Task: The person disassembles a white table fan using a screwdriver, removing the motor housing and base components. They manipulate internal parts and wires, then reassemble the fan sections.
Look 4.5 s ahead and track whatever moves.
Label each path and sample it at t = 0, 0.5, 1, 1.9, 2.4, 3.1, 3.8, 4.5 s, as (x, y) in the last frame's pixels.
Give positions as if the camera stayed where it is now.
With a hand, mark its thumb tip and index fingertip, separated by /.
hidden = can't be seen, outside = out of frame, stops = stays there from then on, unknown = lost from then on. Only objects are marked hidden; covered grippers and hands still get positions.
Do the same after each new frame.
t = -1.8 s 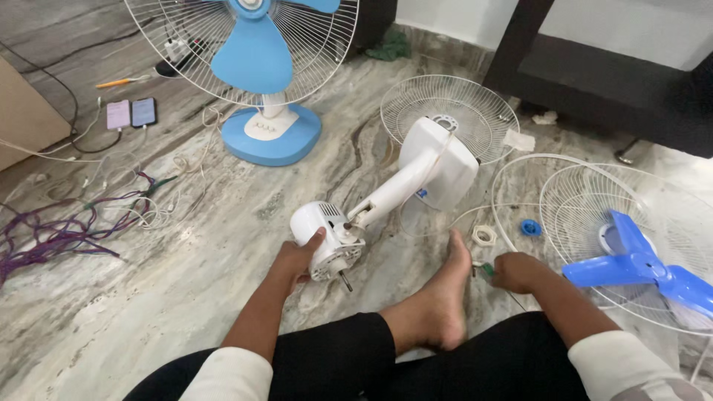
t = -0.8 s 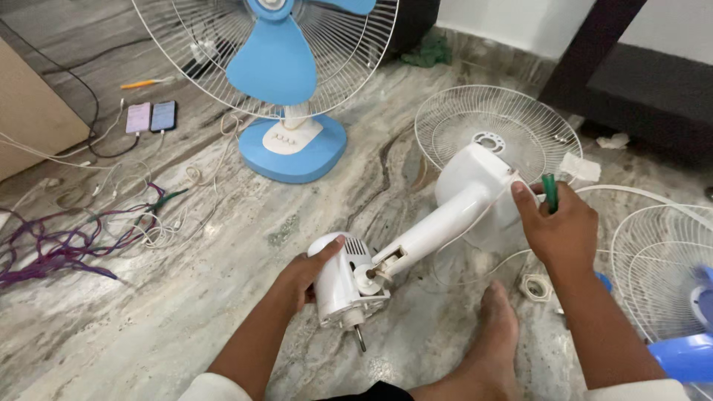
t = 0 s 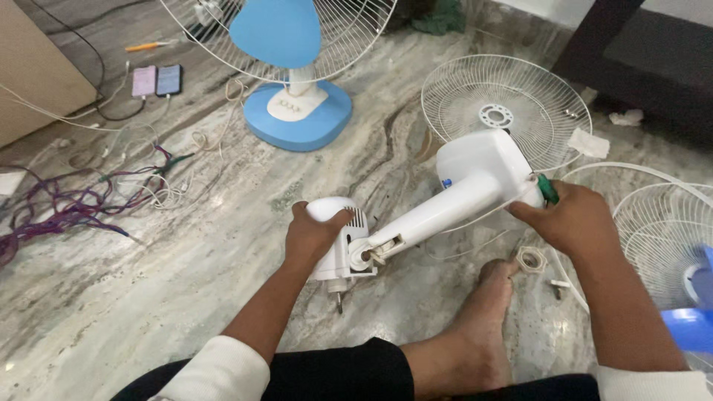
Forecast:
white table fan body: (429, 218) (396, 208) (402, 246) (413, 243) (410, 248) (422, 252) (435, 243) (441, 246)
green-handled screwdriver: (548, 190) (499, 213) (557, 192) (390, 267) (385, 278) (388, 280) (397, 268) (402, 275)
left hand: (351, 214)/(301, 202) (322, 209)/(259, 163) (345, 251)/(281, 200) (360, 270)/(306, 220) (358, 257)/(361, 246) (383, 298)/(395, 277) (400, 283)/(398, 266) (400, 290)/(401, 268)
right hand: (510, 211)/(542, 206) (478, 226)/(488, 223) (547, 199)/(531, 195) (380, 277)/(387, 267) (381, 288)/(383, 273) (387, 292)/(382, 277) (399, 288)/(389, 241) (399, 285)/(396, 266)

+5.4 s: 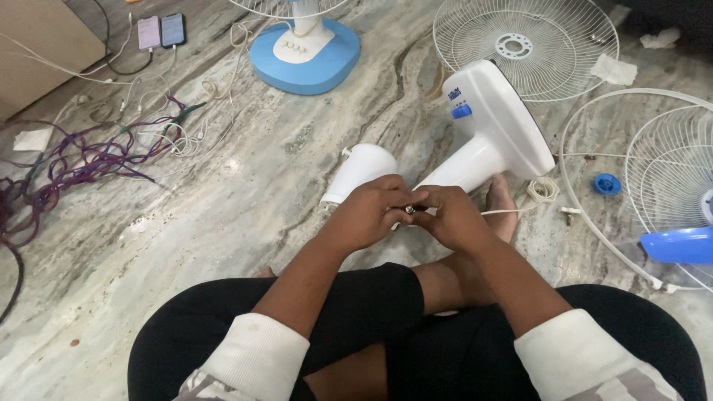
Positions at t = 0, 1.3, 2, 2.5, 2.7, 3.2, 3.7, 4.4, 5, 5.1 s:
left hand: (409, 221)/(425, 195) (423, 219)/(406, 201) (414, 211)/(424, 191) (415, 216)/(428, 199) (415, 219)/(428, 199) (419, 217)/(424, 193) (413, 213)/(437, 194) (419, 219)/(417, 205) (417, 217)/(418, 198) (414, 215)/(427, 199)
right hand: (409, 219)/(407, 205) (415, 212)/(416, 197) (412, 211)/(422, 197) (417, 216)/(428, 164) (417, 222)/(432, 162) (417, 217)/(415, 203) (415, 216)/(427, 165) (414, 217)/(417, 202) (418, 212)/(422, 195) (418, 215)/(422, 195)

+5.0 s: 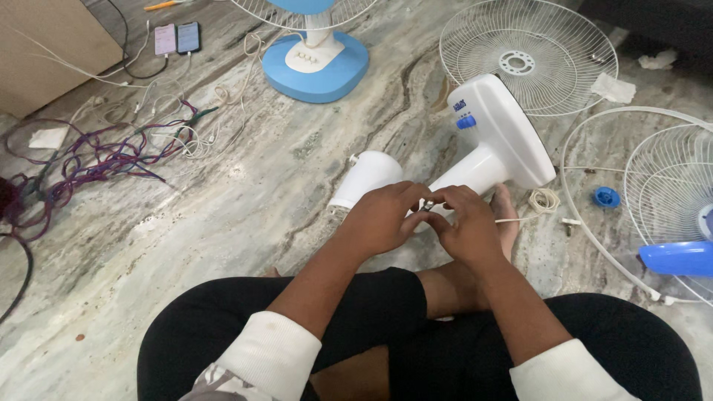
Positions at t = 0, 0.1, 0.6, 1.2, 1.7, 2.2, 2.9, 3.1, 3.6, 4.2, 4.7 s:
green-handled screwdriver: (428, 205) (429, 208) (424, 213) (425, 211) (437, 212) (430, 218) (424, 220) (424, 217) (434, 212) (433, 213) (426, 211)
left hand: (425, 220)/(426, 201) (422, 218)/(435, 202) (436, 228)/(422, 210) (427, 226)/(426, 212) (419, 214)/(437, 207) (421, 220)/(432, 212) (422, 227)/(441, 213) (431, 230)/(432, 213) (432, 221)/(422, 205) (410, 215)/(444, 201) (418, 217)/(430, 207)
right hand: (425, 215)/(430, 199) (425, 218)/(430, 198) (424, 225)/(428, 206) (419, 222)/(428, 205) (423, 219)/(422, 209) (414, 226)/(426, 214) (418, 227)/(436, 171) (419, 230)/(428, 178) (422, 222)/(426, 210) (428, 220)/(432, 202) (424, 219)/(434, 172)

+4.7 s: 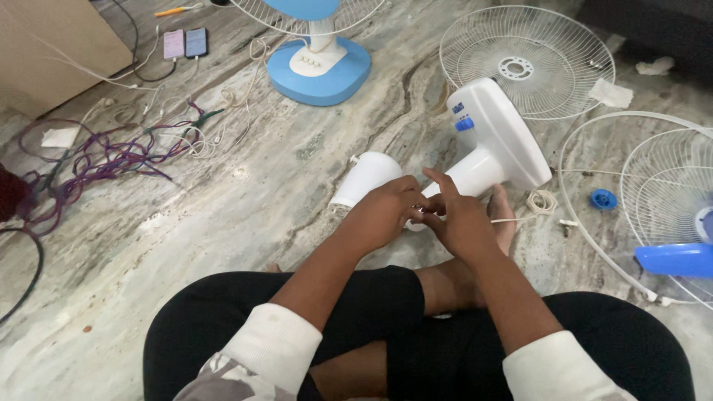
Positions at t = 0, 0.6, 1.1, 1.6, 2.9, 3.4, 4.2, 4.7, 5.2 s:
white table fan body: (460, 179) (456, 183) (435, 189) (445, 192) stops
green-handled screwdriver: (421, 209) (426, 210) (419, 215) (417, 230) (428, 237) stops
left hand: (413, 215)/(425, 206) (425, 217)/(409, 198) (377, 199)/(331, 186) (383, 210)/(335, 191) (384, 211)/(334, 193) (382, 210)/(335, 194) stops
right hand: (419, 218)/(429, 171) (414, 219)/(422, 209) (414, 219)/(426, 210) (417, 242)/(428, 237) (423, 244)/(433, 231) (423, 239)/(426, 231) (425, 234)/(433, 237) (423, 238)/(431, 227) (427, 242)/(425, 232)

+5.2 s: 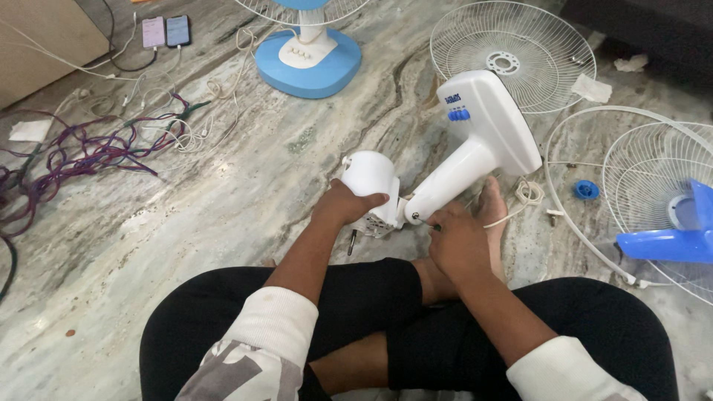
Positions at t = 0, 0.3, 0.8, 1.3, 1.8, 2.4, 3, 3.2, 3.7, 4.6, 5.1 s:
right hand: (433, 231)/(431, 222) (427, 225)/(437, 227) (434, 223)/(440, 228) (431, 225)/(434, 223) (431, 224)/(437, 226) (431, 222)/(438, 223) (432, 224)/(434, 214) (431, 227)/(436, 215) (433, 220)/(440, 208) (434, 215)/(439, 211) (431, 218)/(445, 208)

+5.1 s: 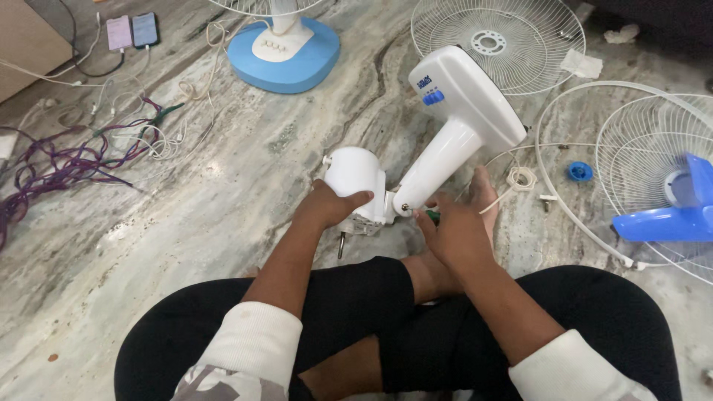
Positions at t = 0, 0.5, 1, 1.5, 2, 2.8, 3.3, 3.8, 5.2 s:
white table fan body: (430, 170) (430, 168) (430, 168) (430, 166) (430, 167) (395, 166) (403, 165) stops
green-handled screwdriver: (431, 215) (430, 213) (428, 212) (426, 211) (429, 211) (394, 216) (400, 219) (404, 219) (412, 214)
left hand: (372, 197)/(324, 188) (372, 197)/(324, 185) (371, 199)/(319, 188) (372, 198)/(315, 186) (371, 195)/(326, 184) (336, 186)/(303, 155) (362, 200)/(375, 173) (364, 196)/(374, 173) (370, 203)/(374, 202)
right hand: (418, 215)/(432, 203) (425, 220)/(427, 210) (423, 213)/(428, 206) (424, 212)/(429, 203) (419, 211)/(426, 199) (388, 221)/(388, 207) (390, 218)/(396, 213) (394, 215)/(400, 213) (403, 212)/(407, 210)

